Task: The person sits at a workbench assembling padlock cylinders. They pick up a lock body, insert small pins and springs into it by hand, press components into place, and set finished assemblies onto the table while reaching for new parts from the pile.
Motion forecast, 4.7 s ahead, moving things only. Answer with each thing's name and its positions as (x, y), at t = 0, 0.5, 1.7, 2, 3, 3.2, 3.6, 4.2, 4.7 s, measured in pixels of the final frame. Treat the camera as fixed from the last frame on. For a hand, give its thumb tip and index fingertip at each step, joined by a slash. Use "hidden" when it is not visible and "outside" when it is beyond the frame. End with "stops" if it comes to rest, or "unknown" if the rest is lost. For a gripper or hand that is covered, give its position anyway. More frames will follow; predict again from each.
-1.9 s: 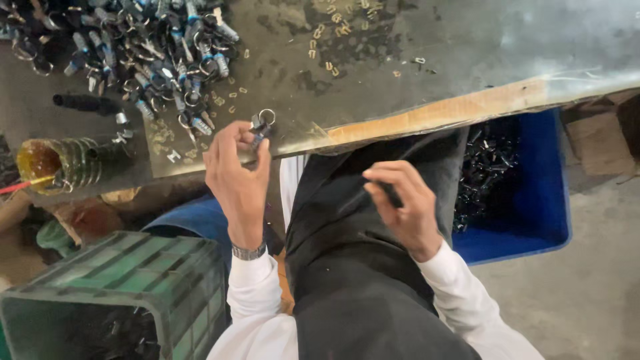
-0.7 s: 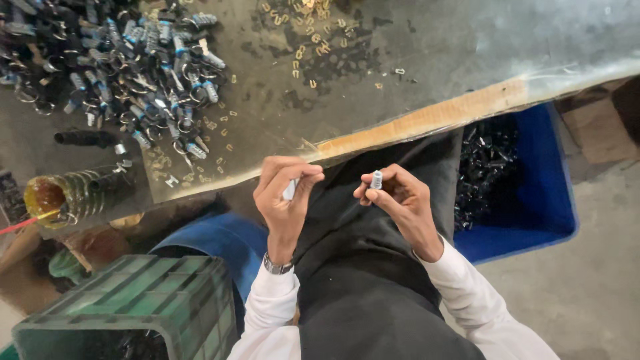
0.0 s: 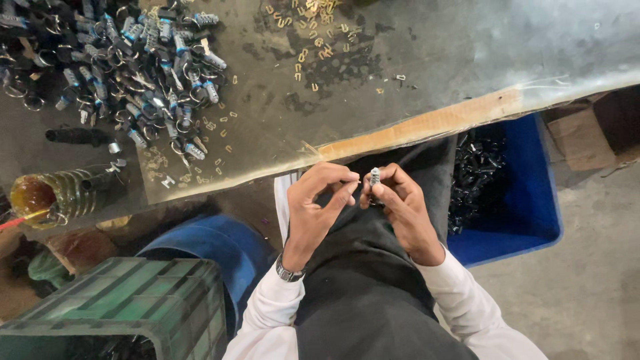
silver and blue lock cylinder with keys: (375, 179) (374, 183) (310, 175) (344, 167) (371, 182) (377, 186) (394, 195) hidden hidden
black tubular lock housing: hidden hidden outside (414, 134) (405, 179) (401, 181) (413, 188) hidden hidden
left hand: (353, 186)/(352, 178) (363, 181)/(361, 175) (318, 179)/(319, 165) (330, 174)/(354, 155) (366, 192)/(372, 194) (372, 192)/(373, 190) (382, 212)/(386, 202) (258, 107)/(261, 82) (271, 102)/(263, 65)
right hand: (379, 187)/(376, 187) (375, 193)/(377, 189) (373, 2)/outside (405, 145)/(407, 118) (421, 168)/(416, 166) (413, 167)/(410, 169) (400, 173)/(405, 185) (504, 173)/(512, 170) (420, 172)/(424, 161)

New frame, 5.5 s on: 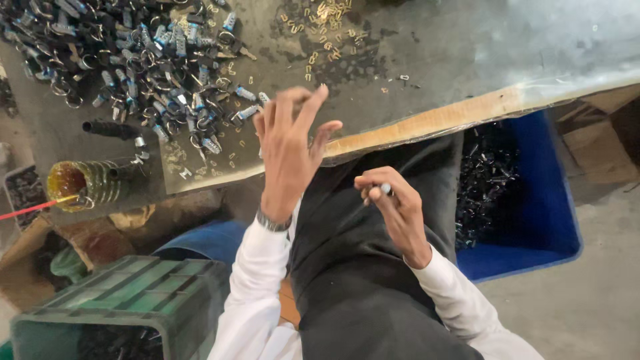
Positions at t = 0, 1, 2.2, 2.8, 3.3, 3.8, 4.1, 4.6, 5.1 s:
silver and blue lock cylinder with keys: (385, 189) (389, 182) (380, 190) (380, 205) (339, 222) (336, 182) (358, 194) (377, 199) (395, 206)
black tubular lock housing: hidden hidden hidden hidden hidden hidden (489, 120) (411, 197) (411, 203)
left hand: (347, 131)/(328, 94) (358, 185)/(358, 170) (368, 187)/(364, 181) (378, 207)/(379, 192) (343, 228)/(347, 217) (334, 188)/(347, 178) (350, 197)/(368, 180) (370, 205)/(376, 207) (384, 212)/(387, 202)
right hand: (367, 190)/(359, 182) (389, 189)/(392, 180) (383, 199)/(391, 190) (385, 213)/(394, 196) unknown

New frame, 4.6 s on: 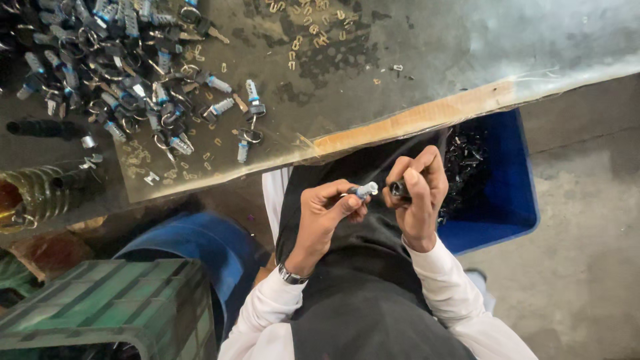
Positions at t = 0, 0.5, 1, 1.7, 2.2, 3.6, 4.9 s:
silver and blue lock cylinder with keys: (364, 191) (383, 198) hidden hidden hidden hidden hidden
silver and blue lock cylinder with keys: (244, 149) (244, 149) (240, 149) (366, 179) (372, 180) (366, 188) (351, 204)
left hand: (358, 198)/(363, 199) (372, 205)/(376, 196) (253, 152)/(241, 146) (321, 115)/(302, 90) (323, 161)/(321, 146) (355, 185)/(351, 180) (346, 211)/(348, 197)
right hand: (414, 168)/(415, 174) (392, 168)/(396, 180) (488, 172)/(496, 173) (371, 177)/(354, 174) (372, 185)/(370, 176) (373, 193)/(361, 188) (409, 174)/(406, 158)

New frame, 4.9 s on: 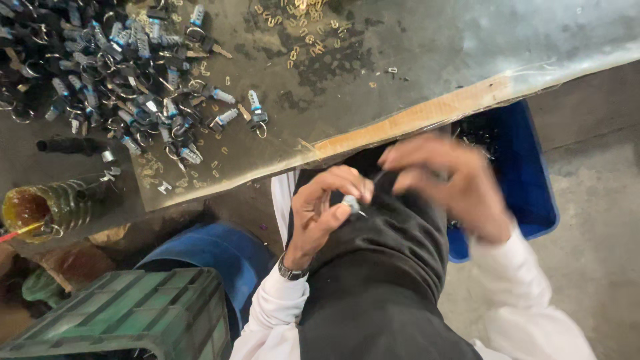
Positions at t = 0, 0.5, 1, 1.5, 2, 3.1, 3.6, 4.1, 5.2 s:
silver and blue lock cylinder with keys: (351, 204) (337, 196) (349, 182) (359, 195) (382, 196) hidden hidden hidden hidden
silver and blue lock cylinder with keys: (256, 107) (256, 107) (256, 107) (256, 107) (256, 107) (275, 113) (396, 196) (374, 188) (376, 183)
black tubular lock housing: hidden hidden outside (417, 191) (403, 197) hidden hidden hidden hidden
left hand: (348, 212)/(350, 199) (347, 203)/(343, 190) (338, 191)/(349, 168) (353, 198)/(363, 198) (374, 201)/(375, 197) (290, 127)/(274, 117) (323, 104)/(293, 63) (322, 172)/(318, 168) (356, 189)/(353, 179)

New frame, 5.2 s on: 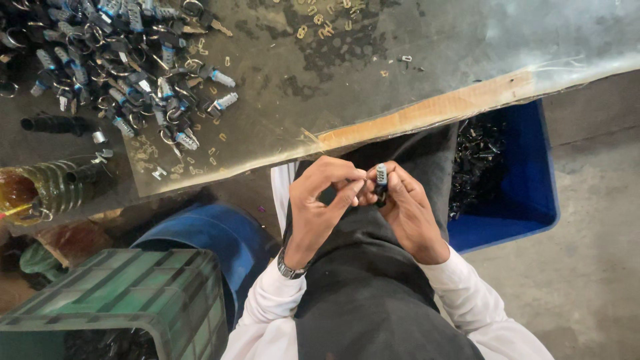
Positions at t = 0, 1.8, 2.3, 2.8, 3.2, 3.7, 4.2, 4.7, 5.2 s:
silver and blue lock cylinder with keys: (381, 178) (344, 209) (348, 181) (376, 193) (391, 199) hidden hidden hidden hidden
silver and blue lock cylinder with keys: (224, 102) (224, 102) (224, 102) (224, 102) (224, 102) (224, 102) (224, 102) (220, 103) (379, 200)
black tubular lock housing: hidden hidden (558, 60) (403, 193) (417, 198) (422, 202) hidden hidden hidden
left hand: (359, 182)/(357, 172) (358, 221)/(357, 201) (346, 195)/(353, 166) (369, 199)/(373, 199) (383, 205)/(378, 198) (385, 220)/(391, 209) (367, 177)/(363, 152) (230, 110)/(218, 95) (289, 79)/(297, 48)

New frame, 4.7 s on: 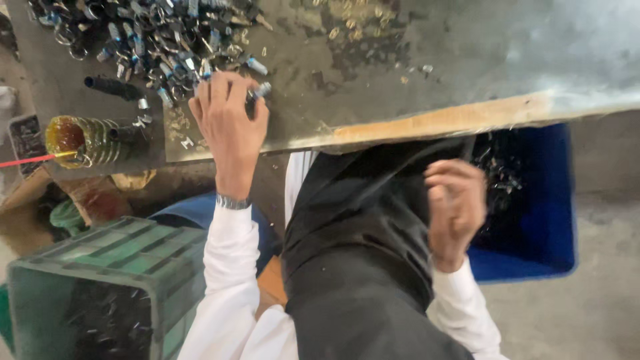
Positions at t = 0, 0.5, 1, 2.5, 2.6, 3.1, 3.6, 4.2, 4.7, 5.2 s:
silver and blue lock cylinder with keys: (257, 92) (388, 202) (409, 191) (396, 180) (394, 183) (377, 188) (380, 195) (350, 199) (346, 181) (369, 193)
black tubular lock housing: hidden hidden hidden hidden hidden hidden hidden hidden outside (437, 179)
small brass clip: hidden hidden (325, 75) (367, 183) (366, 184) (368, 183) hidden hidden hidden hidden
left hand: (264, 100)/(257, 85) (322, 78)/(334, 51) (327, 106)/(320, 65) (361, 186)/(360, 181) (360, 186)/(358, 181) (363, 187)/(360, 181) (371, 198)/(370, 178) (360, 202)/(356, 189) (342, 190)/(356, 174) (360, 202)/(374, 199)
right hand: (435, 182)/(433, 179) (377, 211)/(360, 197) (395, 197)/(384, 193) (402, 186)/(390, 177) (399, 187)/(387, 177) (385, 197)/(382, 190) (381, 206)/(385, 198) unknown

